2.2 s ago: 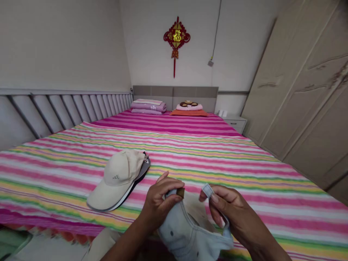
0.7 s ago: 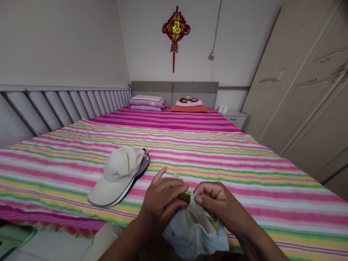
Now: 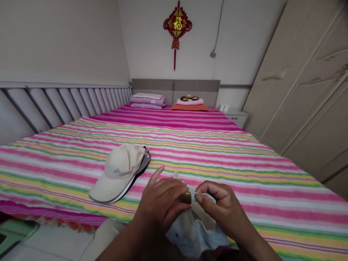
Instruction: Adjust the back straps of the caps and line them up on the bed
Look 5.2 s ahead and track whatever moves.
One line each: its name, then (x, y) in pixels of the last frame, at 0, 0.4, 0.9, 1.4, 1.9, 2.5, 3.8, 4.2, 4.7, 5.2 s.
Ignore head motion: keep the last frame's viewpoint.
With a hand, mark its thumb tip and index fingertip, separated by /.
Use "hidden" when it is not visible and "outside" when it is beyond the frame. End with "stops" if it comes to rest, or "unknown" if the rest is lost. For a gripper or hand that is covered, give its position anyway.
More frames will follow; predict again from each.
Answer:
light blue baseball cap: (193, 231) (191, 233) (188, 229) (187, 227) (182, 224) (181, 225) (184, 227) (183, 227) stops
left hand: (190, 206)/(190, 191) (189, 208)/(191, 194) (187, 206)/(191, 192) (184, 204)/(187, 191) (181, 198)/(183, 189) (182, 205)/(183, 190) (180, 206)/(180, 192) (177, 199)/(176, 188) (177, 201)/(177, 188) (175, 190)/(174, 200)
right hand: (196, 194)/(198, 202) (194, 196)/(196, 205) (193, 194)/(195, 203) (189, 197)/(192, 206) (189, 190)/(191, 201) (186, 193)/(188, 204) (184, 198)/(185, 204) (183, 198)/(182, 204) (181, 197)/(182, 206) (176, 207)/(177, 192)

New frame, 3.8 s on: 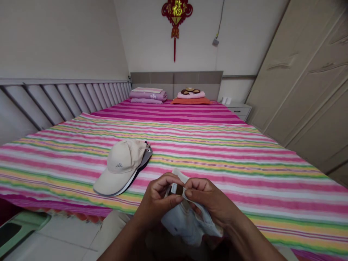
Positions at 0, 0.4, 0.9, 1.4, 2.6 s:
left hand: (182, 198)/(182, 185) (178, 192)/(178, 181) (179, 194)/(178, 181) (177, 183)/(176, 193) (176, 196)/(175, 200)
right hand: (186, 190)/(187, 196) (185, 191)/(184, 196) (182, 189)/(184, 198) (178, 199)/(179, 185) (202, 202)/(199, 203)

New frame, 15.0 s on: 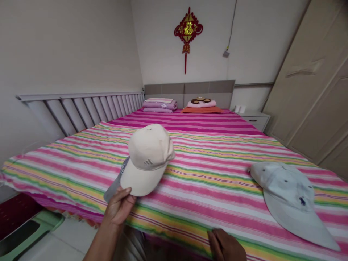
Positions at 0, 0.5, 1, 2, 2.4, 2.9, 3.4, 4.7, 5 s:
beige baseball cap: (148, 158) (197, 195) (200, 219) (203, 237) (207, 251) (209, 255) outside outside outside
left hand: (132, 188)/(127, 170) (179, 231)/(180, 211) (164, 196)/(172, 195) (171, 203)/(178, 195) (182, 209)/(188, 202) (198, 208)/(196, 197) (210, 227)/(211, 203) (202, 225)/(205, 211) (196, 215)/(200, 203)
right hand: (208, 230)/(210, 239) (233, 184)/(222, 177) (234, 200)/(223, 197) (250, 230)/(236, 225) (251, 239)/(240, 240) (260, 232)/(247, 233) (244, 207)/(231, 216) (223, 210)/(221, 228) (234, 227)/(233, 241)

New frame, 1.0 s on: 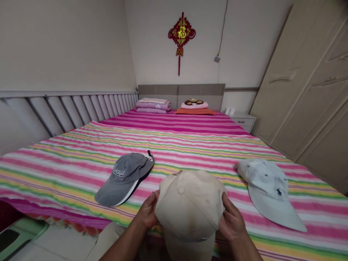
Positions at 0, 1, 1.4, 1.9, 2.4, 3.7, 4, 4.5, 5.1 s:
beige baseball cap: (190, 212) (193, 228) (196, 239) (196, 239) (194, 248) (192, 260) (188, 259) (186, 255) (187, 255)
left hand: (157, 193)/(164, 192) (164, 198)/(171, 191) (174, 203)/(180, 196) (187, 199)/(186, 191) (198, 215)/(199, 194) (191, 214)/(194, 202) (185, 205)/(189, 195) (184, 201)/(189, 192) (189, 209)/(197, 194)
right hand: (221, 193)/(212, 191) (234, 219)/(223, 216) (233, 224)/(225, 227) (239, 216)/(230, 218) (226, 195)/(216, 204) (209, 199)/(208, 215) (217, 212)/(216, 225) (208, 209)/(210, 224) (201, 209)/(203, 221)

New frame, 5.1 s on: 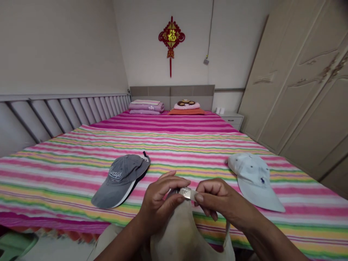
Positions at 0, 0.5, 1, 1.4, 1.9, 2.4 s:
beige baseball cap: (184, 234) (185, 238) (186, 240) (185, 241) stops
left hand: (184, 197)/(190, 184) (188, 204)/(195, 185) (188, 204)/(184, 174) (185, 199)/(178, 171) (187, 206)/(184, 188) (190, 214)/(185, 194)

